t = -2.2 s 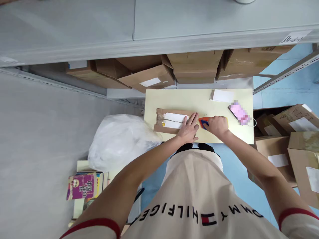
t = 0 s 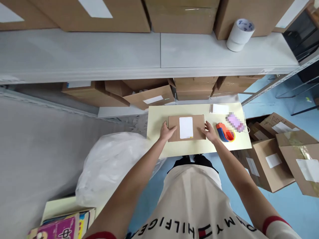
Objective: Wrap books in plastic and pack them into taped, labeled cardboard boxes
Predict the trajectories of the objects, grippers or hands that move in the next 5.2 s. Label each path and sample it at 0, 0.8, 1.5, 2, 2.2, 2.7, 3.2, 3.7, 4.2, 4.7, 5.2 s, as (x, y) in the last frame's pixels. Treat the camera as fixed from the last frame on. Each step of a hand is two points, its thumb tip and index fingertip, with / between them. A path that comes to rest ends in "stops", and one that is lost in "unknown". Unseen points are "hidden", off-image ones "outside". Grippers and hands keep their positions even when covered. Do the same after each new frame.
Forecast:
small cardboard box: (186, 127) (181, 130) (181, 130) (181, 130) (181, 130) (182, 132) (182, 132) (181, 128) (188, 127) (189, 128) (185, 120)
orange and blue tape dispenser: (225, 133) (228, 132) (221, 141) (226, 137) (224, 139) (210, 153) (205, 153) (207, 132) (208, 127) (205, 162) (207, 127)
left hand: (176, 127)/(168, 121) (221, 122)/(218, 119) (223, 128)/(219, 132) (220, 127)/(217, 128) (214, 128)/(211, 128) (200, 128)/(197, 128) (197, 138)/(200, 135) (196, 120)/(194, 114) (201, 122)/(201, 113) (201, 121)/(202, 112) (194, 122)/(191, 108)
right hand: (202, 128)/(204, 122) (228, 139)/(226, 139) (221, 148)/(219, 149) (228, 140)/(223, 147) (226, 141)/(218, 146) (212, 151)/(205, 158) (207, 151)/(199, 157) (209, 130)/(205, 132) (207, 132)/(208, 123) (202, 169)/(203, 156) (209, 131)/(208, 123)

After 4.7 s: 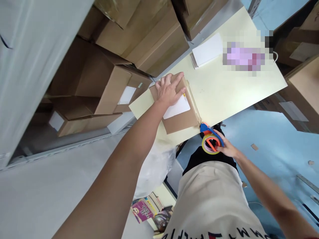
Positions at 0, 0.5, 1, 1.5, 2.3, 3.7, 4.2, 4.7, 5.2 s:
small cardboard box: (176, 105) (167, 98) (167, 99) (170, 104) (169, 104) (166, 107) stops
orange and blue tape dispenser: (212, 139) (198, 92) (209, 123) (193, 94) (199, 138) (201, 122) (201, 97) (120, 117) hidden
left hand: (185, 88)/(180, 72) (175, 95)/(161, 77) (184, 93)/(174, 73) (174, 99)/(152, 84) (181, 102)/(166, 83) (190, 112)/(181, 84) (166, 105)/(159, 99) (112, 128)/(123, 105) unknown
right hand: (213, 146)/(211, 128) (203, 96)/(199, 84) (210, 129)/(208, 112) (197, 99)/(195, 87) (205, 145)/(204, 129) (210, 122)/(198, 116) (219, 105)/(203, 77) (174, 137)/(163, 120) unknown

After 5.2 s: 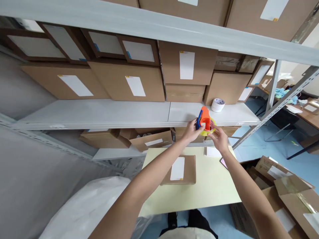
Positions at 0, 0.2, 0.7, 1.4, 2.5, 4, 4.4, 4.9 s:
small cardboard box: (179, 170) (179, 170) (179, 170) (183, 172) (190, 175) (187, 173) stops
orange and blue tape dispenser: (205, 121) (204, 113) stops
stack of white labels: (213, 152) (213, 152) (213, 152) (213, 152) (213, 152) (212, 148) (213, 146) (214, 142)
left hand: (205, 126)/(201, 120) (201, 116)/(200, 112) (183, 132)/(176, 126) (170, 181)/(165, 183) (184, 173)/(173, 160) (206, 148)/(205, 146) (211, 150)/(206, 141) (214, 149)/(213, 148)
right hand: (207, 133)/(211, 126) (205, 120)/(207, 115) (209, 140)/(212, 130) (200, 176)/(198, 175) (204, 168)/(205, 170) (215, 146)/(216, 149) (218, 144)/(218, 146) (215, 139)/(214, 142)

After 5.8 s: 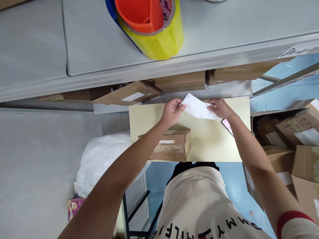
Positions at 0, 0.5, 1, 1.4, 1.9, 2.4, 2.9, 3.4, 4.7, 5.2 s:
white adhesive label: (193, 106) (178, 104) (190, 106) (203, 112) (165, 177) (117, 220) (107, 219) (121, 197) (142, 151) (123, 170)
left hand: (185, 104)/(182, 104) (204, 105)/(205, 108) (193, 95)/(192, 99) (201, 107)/(200, 103) (166, 197)/(169, 176) outside/(132, 218) outside/(141, 219) (143, 219)/(152, 210) (59, 102)/(57, 99) (130, 184)/(132, 181)
right hand: (208, 107)/(205, 106) (205, 106)/(204, 110) (215, 109)/(212, 99) (204, 113)/(210, 94) (170, 188)/(165, 180) (123, 236)/(128, 223) outside/(131, 224) (143, 222)/(148, 206) (142, 159)/(154, 158) (121, 188)/(137, 177)

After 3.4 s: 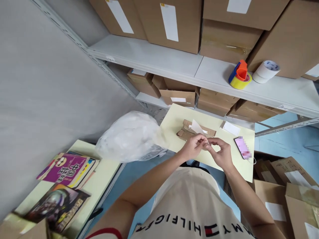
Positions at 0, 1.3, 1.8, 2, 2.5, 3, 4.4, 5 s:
white adhesive label: (197, 127) (198, 120) (192, 121) (196, 128) (194, 143) (196, 135) (194, 135) (194, 134)
left hand: (207, 141)/(206, 144) (159, 84)/(159, 83) (189, 132)/(189, 132) (188, 128)/(186, 132) (186, 137)/(182, 143) (188, 134)/(187, 137) (188, 133)/(185, 122) (190, 143)/(193, 129)
right hand: (205, 143)/(205, 141) (202, 121)/(203, 127) (196, 125)/(196, 129) (202, 137)/(203, 130) (204, 146)/(203, 147) (204, 136)/(204, 137) (207, 141)/(206, 133) (189, 145)/(194, 133)

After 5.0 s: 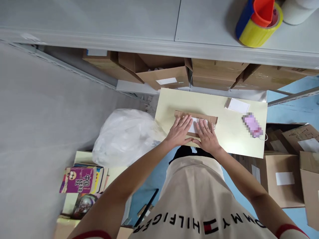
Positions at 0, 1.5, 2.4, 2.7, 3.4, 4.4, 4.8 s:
small cardboard box: (195, 125) (201, 128) outside outside outside hidden hidden
white adhesive label: (195, 125) (202, 128) outside outside hidden hidden hidden
left hand: (193, 136)/(192, 119) (193, 126)/(187, 122) (318, 142)/(307, 131) unknown
right hand: (192, 139)/(195, 123) (219, 138)/(225, 131) outside outside (276, 140)/(285, 127) (114, 185)/(124, 173) (101, 194)/(109, 184)

